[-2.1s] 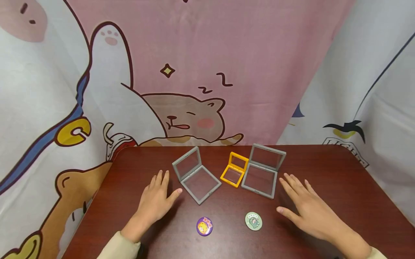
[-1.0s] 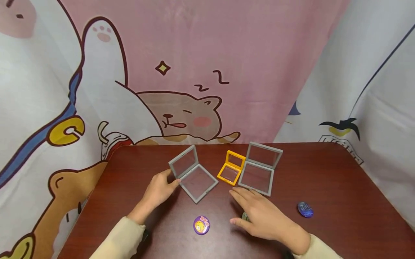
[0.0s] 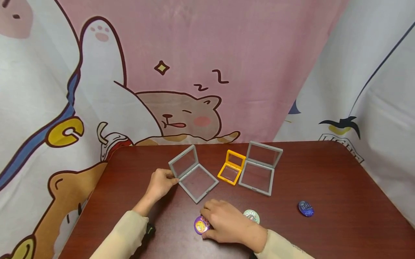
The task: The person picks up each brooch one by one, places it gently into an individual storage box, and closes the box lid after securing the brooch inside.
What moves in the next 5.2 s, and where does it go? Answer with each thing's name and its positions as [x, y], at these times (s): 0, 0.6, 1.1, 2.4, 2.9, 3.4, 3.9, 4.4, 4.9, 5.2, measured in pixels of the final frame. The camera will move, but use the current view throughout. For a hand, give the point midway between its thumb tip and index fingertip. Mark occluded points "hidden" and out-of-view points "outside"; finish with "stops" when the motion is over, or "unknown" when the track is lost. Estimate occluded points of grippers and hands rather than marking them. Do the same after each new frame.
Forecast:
purple and yellow round brooch: [202, 225] [202, 226] [203, 226] [198, 202] [194, 199] [191, 200] [185, 203] stops
gray hinged display box: [193, 175] [193, 175] [192, 175] [183, 185] [182, 188] [181, 193] [181, 196] stops
left hand: [183, 180] [182, 181] [181, 181] [172, 188] [171, 188] [172, 189] [174, 188] [174, 189] [174, 187] [171, 178]
right hand: [207, 227] [207, 232] [208, 230] [200, 204] [196, 201] [192, 201] [187, 204] [187, 205] [196, 188] [200, 176]

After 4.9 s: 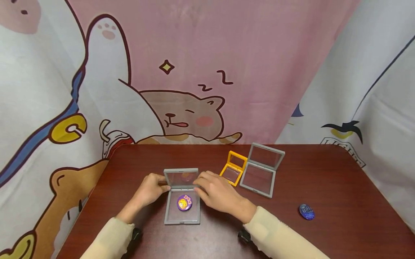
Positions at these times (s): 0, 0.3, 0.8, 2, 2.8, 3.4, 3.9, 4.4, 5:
gray hinged display box: [182, 196] [182, 196] [183, 196] [180, 204] stops
left hand: [175, 187] [173, 177] [171, 170] [167, 193] [169, 212] [169, 223] stops
right hand: [198, 188] [201, 177] [201, 173] [198, 194] [198, 217] [201, 225] [200, 226] [201, 227] [211, 217]

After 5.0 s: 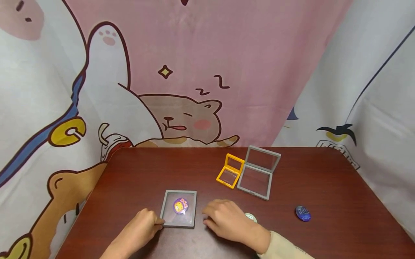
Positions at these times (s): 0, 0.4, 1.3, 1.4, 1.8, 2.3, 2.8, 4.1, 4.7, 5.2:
pale green round brooch: [250, 220] [250, 221] [250, 222] [250, 222] [250, 222] [250, 223] [250, 223] [255, 202] [248, 191] [241, 187]
small orange hinged display box: [230, 171] [230, 171] [230, 171] [230, 171] [230, 171] [230, 171] [231, 171] [226, 175] [224, 182] [226, 186]
left hand: [168, 228] [168, 229] [186, 189] [191, 183] [210, 173] [222, 173] [227, 177] [218, 185] [218, 192] [218, 197]
right hand: [209, 219] [230, 215] [249, 224] [248, 225] [248, 225] [250, 226] [249, 227] [254, 204] [248, 192] [242, 188]

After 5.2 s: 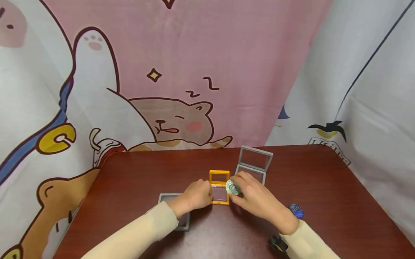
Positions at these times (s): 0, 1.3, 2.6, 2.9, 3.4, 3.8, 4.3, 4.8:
pale green round brooch: [233, 188] [219, 195] stops
small orange hinged display box: [219, 187] [219, 190] [219, 190] [219, 190] [219, 194] stops
left hand: [212, 198] [212, 204] [212, 205] [212, 205] [212, 205] [212, 206] [213, 208] [216, 201]
right hand: [235, 189] [222, 196] [231, 175] [228, 179] [230, 183] [230, 189] [230, 199] [230, 203]

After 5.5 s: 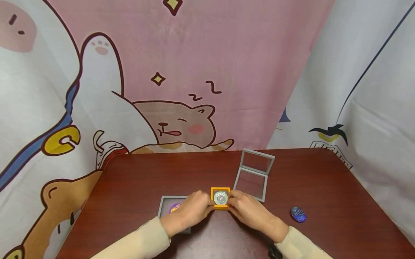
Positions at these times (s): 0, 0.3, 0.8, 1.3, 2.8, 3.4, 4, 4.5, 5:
left hand: [218, 210] [217, 211] [214, 212] [212, 211] [243, 180] [246, 187] [240, 188] [241, 190] [242, 193]
right hand: [232, 209] [232, 210] [230, 211] [229, 211] [295, 211] [299, 216] [301, 219] [302, 219] [304, 214]

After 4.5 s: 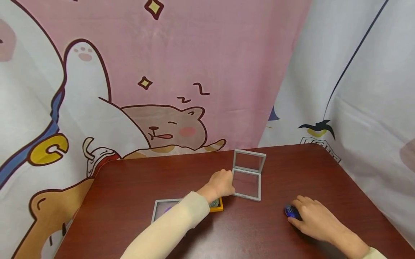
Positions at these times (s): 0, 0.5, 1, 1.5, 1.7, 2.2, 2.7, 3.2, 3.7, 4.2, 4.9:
dark blue round brooch: [292, 212] [294, 209] [295, 205] [292, 198] [289, 196] [280, 193] [269, 194] [261, 205] [258, 207] stops
gray hinged display box: [248, 175] [249, 177] [252, 181] [253, 183] [254, 184] [256, 189] [257, 194] [257, 197] stops
left hand: [234, 189] [235, 192] [237, 197] [240, 200] [241, 203] [241, 207] [243, 213] [245, 216] stops
right hand: [294, 214] [296, 209] [295, 205] [293, 199] [290, 197] [281, 194] [270, 195] [262, 204] [259, 206] [260, 206] [273, 183]

